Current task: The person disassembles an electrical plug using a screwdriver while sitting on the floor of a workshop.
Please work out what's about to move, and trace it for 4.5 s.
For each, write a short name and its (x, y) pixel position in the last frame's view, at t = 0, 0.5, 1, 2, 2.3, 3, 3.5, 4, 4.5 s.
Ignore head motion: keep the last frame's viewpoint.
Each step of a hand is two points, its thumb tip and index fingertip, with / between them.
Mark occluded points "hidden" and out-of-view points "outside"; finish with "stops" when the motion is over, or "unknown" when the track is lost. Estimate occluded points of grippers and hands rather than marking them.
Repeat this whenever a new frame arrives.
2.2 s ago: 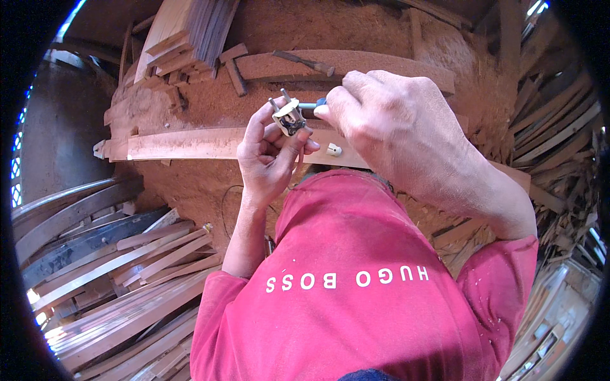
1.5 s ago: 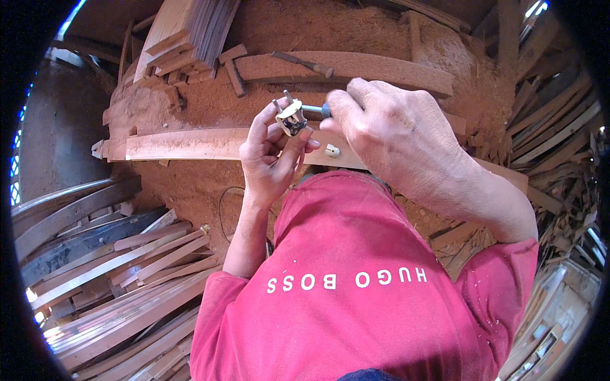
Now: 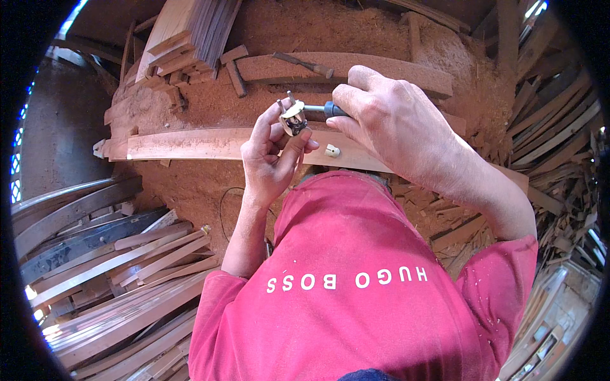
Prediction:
open two-pin electrical plug with cord: (293, 118) (294, 118) (295, 119) (236, 97) (236, 119) (240, 134) (247, 126) (243, 98) (248, 79)
screwdriver with blue and black handle: (330, 110) (329, 108) (329, 110) (297, 127) (303, 123) (310, 149) (315, 155) (304, 119) (332, 112)
left hand: (303, 133)/(286, 98) (304, 133)/(288, 100) (305, 134)/(289, 101) (257, 109)/(218, 82) (175, 138)/(210, 93) (155, 155)/(233, 109) (167, 131)/(241, 104) (178, 131)/(223, 66) (284, 99)/(235, 52)
right hand: (340, 123)/(352, 106) (336, 123)/(348, 107) (332, 122)/(349, 109) (272, 143)/(288, 136) (274, 133)/(283, 130) (272, 151)/(275, 141) (277, 143)/(279, 138) (276, 110)/(290, 110) (295, 112)/(299, 107)

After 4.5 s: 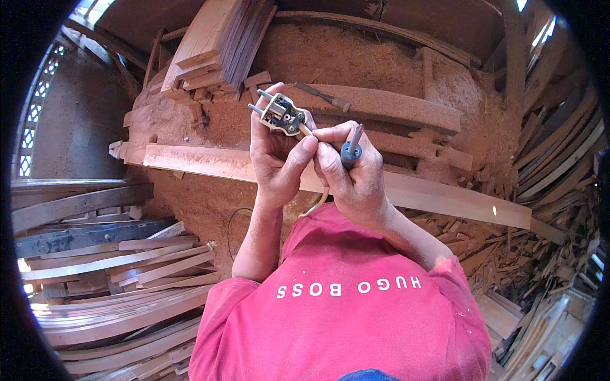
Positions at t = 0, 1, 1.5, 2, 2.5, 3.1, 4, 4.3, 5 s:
open two-pin electrical plug with cord: (281, 114) (305, 140) (305, 142) (308, 142) (315, 145) (325, 141) (321, 134) stops
screwdriver with blue and black handle: (351, 150) (354, 148) (350, 147) (366, 149) (362, 154) (370, 151) (365, 153) (361, 153) (359, 154)
left hand: (311, 136)/(271, 87) (323, 158)/(299, 113) (322, 160)/(302, 116) (322, 160)/(302, 117) (325, 161)/(313, 118) (334, 160)/(324, 117) (328, 152)/(318, 110) stops
right hand: (320, 148)/(323, 144) (376, 171)/(362, 143) (373, 161)/(357, 143) (381, 168)/(360, 144) (369, 162)/(377, 147) (378, 159)/(392, 146) (376, 170)/(382, 150) (374, 170)/(377, 147) (372, 169)/(373, 149)

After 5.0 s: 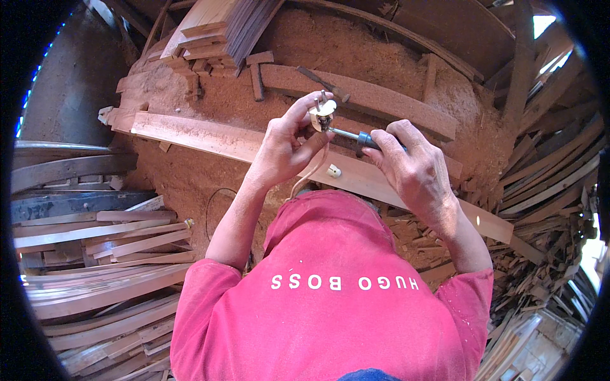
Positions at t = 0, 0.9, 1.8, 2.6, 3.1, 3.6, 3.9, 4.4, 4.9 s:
open two-pin electrical plug with cord: (323, 114) (333, 120) (329, 116) (335, 119) (338, 124) (326, 116) (323, 117) (323, 115) (331, 118)
left hand: (330, 137)/(323, 93) (333, 138)/(335, 100) (331, 134)/(332, 94) (334, 138)/(337, 100) (336, 139)/(341, 103) (336, 137)/(331, 98) (335, 137)/(328, 100) (335, 138)/(328, 98) (336, 139)/(333, 100)
right hand: (374, 156)/(379, 136) (370, 155)/(384, 149) (379, 151)/(382, 136) (367, 154)/(375, 145) (368, 153)/(371, 151) (371, 147)/(383, 138) (372, 149)/(382, 136) (384, 152)/(380, 129) (386, 152)/(375, 129)

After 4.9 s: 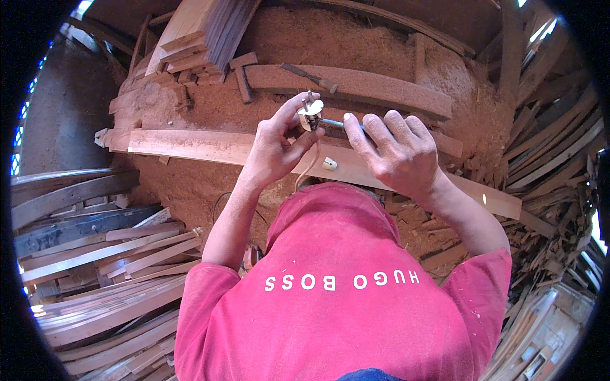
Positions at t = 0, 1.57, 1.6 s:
open two-pin electrical plug with cord: (311, 113) (263, 119) (261, 121)
screwdriver with blue and black handle: (343, 125) (346, 143) (344, 145)
left hand: (319, 133)/(311, 94) (277, 125)/(270, 104) (273, 126)/(267, 106)
right hand: (371, 141)/(355, 118) (340, 156)/(348, 144) (338, 158)/(346, 147)

